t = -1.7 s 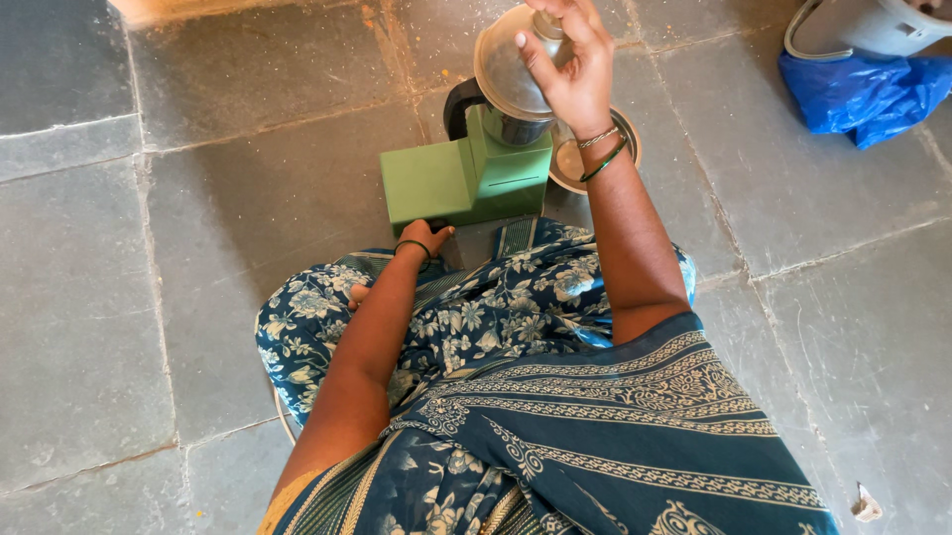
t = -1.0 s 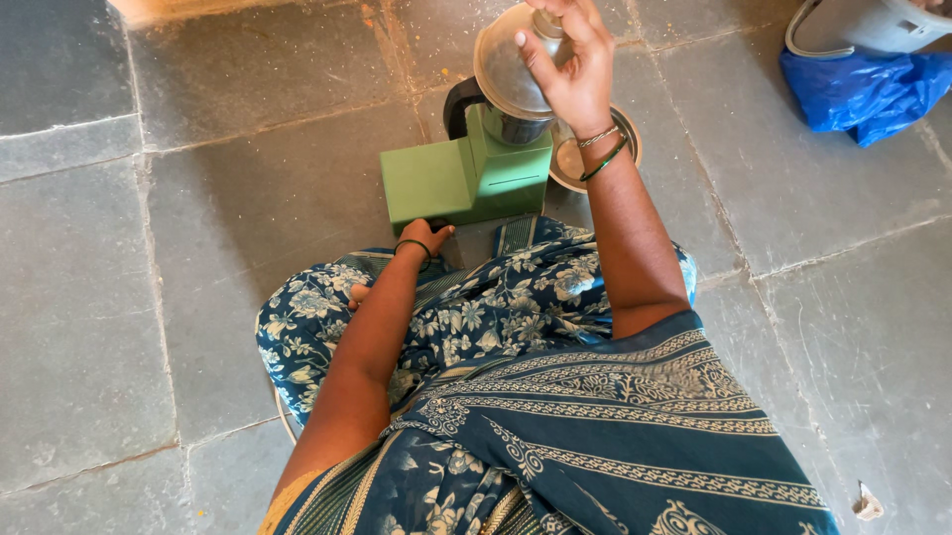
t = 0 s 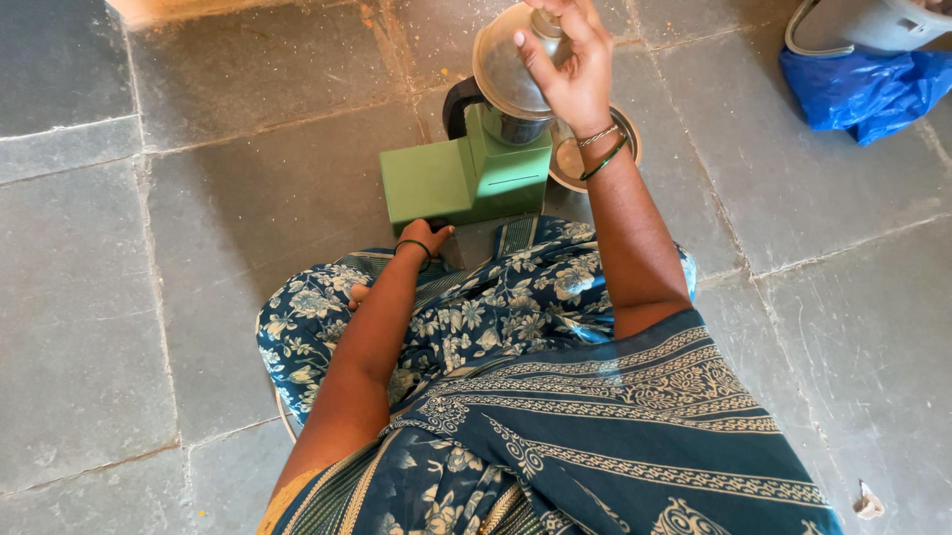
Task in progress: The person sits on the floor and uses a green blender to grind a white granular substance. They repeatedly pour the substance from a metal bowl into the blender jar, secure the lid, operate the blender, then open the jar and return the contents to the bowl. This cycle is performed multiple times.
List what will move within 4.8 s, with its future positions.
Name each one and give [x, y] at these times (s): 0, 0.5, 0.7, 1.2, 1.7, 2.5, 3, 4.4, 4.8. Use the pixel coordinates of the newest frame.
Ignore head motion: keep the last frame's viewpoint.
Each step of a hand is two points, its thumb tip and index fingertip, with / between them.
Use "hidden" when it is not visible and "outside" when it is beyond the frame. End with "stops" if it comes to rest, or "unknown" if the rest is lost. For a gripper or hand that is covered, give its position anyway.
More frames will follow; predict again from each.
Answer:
translucent domed blender lid: [522, 59] [523, 61] [523, 62] [527, 58] [402, 127] [426, 191] [425, 179] stops
steel blender jar with black handle: [512, 120] [512, 120] [512, 120] [512, 120] [512, 120] [512, 120] [512, 120] [605, 60] [610, 64]
left hand: [453, 229]/[431, 245] [453, 229]/[431, 245] [453, 229]/[431, 246] [456, 231]/[432, 241] [446, 222]/[427, 218] [458, 244]/[440, 248] [452, 237]/[429, 241] [449, 239]/[419, 237] [449, 238]/[419, 236]
right hand: [522, 34]/[534, 3] [522, 35]/[535, 3] [524, 33]/[536, 5] [534, 34]/[543, 8] [401, 203]/[403, 174] [410, 195]/[413, 160] [508, 154]/[556, 129] [625, 114]/[593, 106] [630, 115]/[591, 108]

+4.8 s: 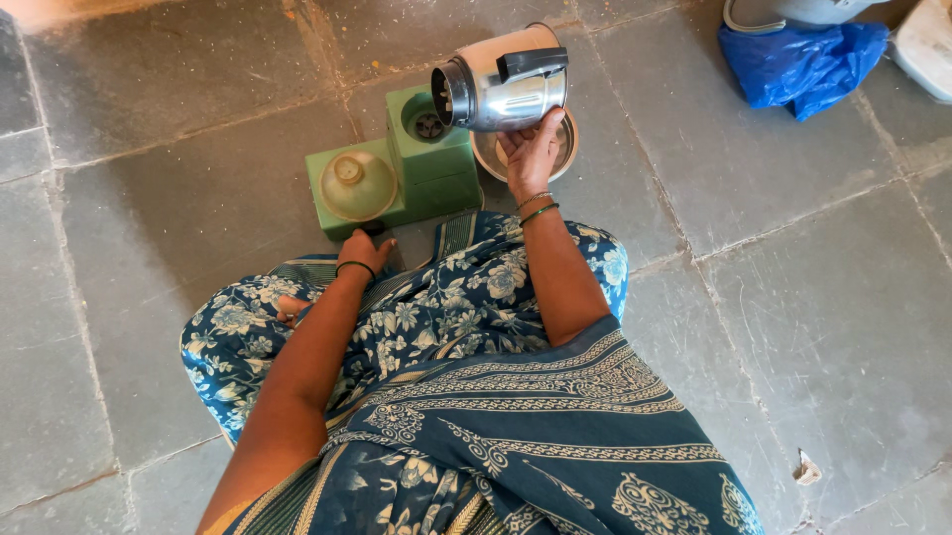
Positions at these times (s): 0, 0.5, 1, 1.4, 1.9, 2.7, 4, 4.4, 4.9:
steel blender jar with black handle: [503, 82] [507, 82] [528, 88] [524, 89] [452, 82] [399, 91] [415, 98] stops
round steel bowl: [525, 143] [525, 143] [525, 143] [525, 143] [525, 143] [525, 143] [560, 89] [600, 15] outside
right hand: [562, 115]/[525, 106] [565, 115]/[527, 110] [576, 119]/[534, 113] [577, 121]/[535, 115] [517, 81]/[516, 95] [438, 131]/[471, 101] [564, 131]/[566, 122] [598, 83]/[626, 60] [539, 53]/[594, 13]

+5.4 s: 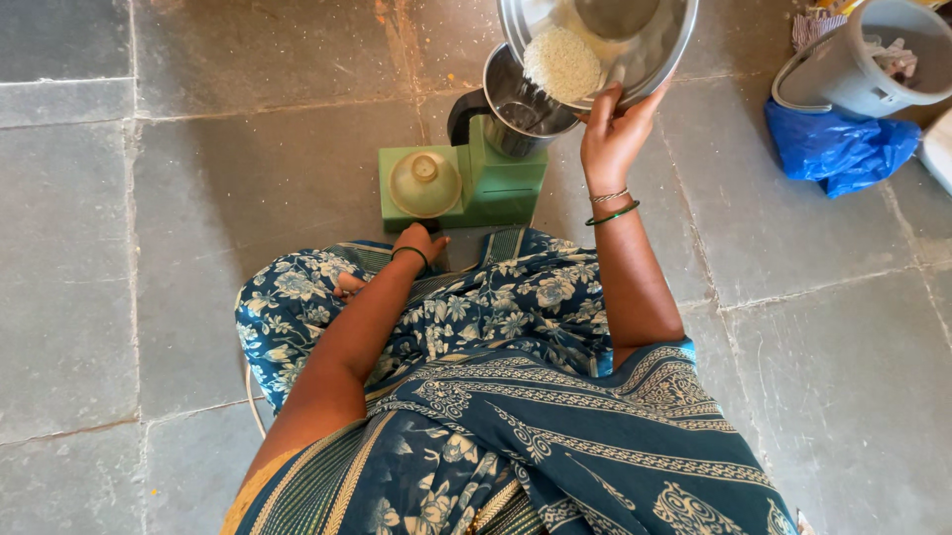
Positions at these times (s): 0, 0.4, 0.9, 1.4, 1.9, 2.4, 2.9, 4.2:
translucent domed blender lid: [425, 183] [425, 183] [425, 183] [425, 183] [425, 183] [425, 183] [425, 183] [550, 74]
round steel bowl: [598, 33] [587, 43] [570, 53] [616, 150] [586, 161] [585, 164] [589, 171] [589, 171]
right hand: [612, 86]/[674, 62] [613, 94]/[675, 63] [611, 110]/[659, 86] [624, 177]/[640, 167] [603, 188]/[603, 182] [593, 200]/[596, 196] [482, 235]/[489, 229] [564, 46]/[581, 18]

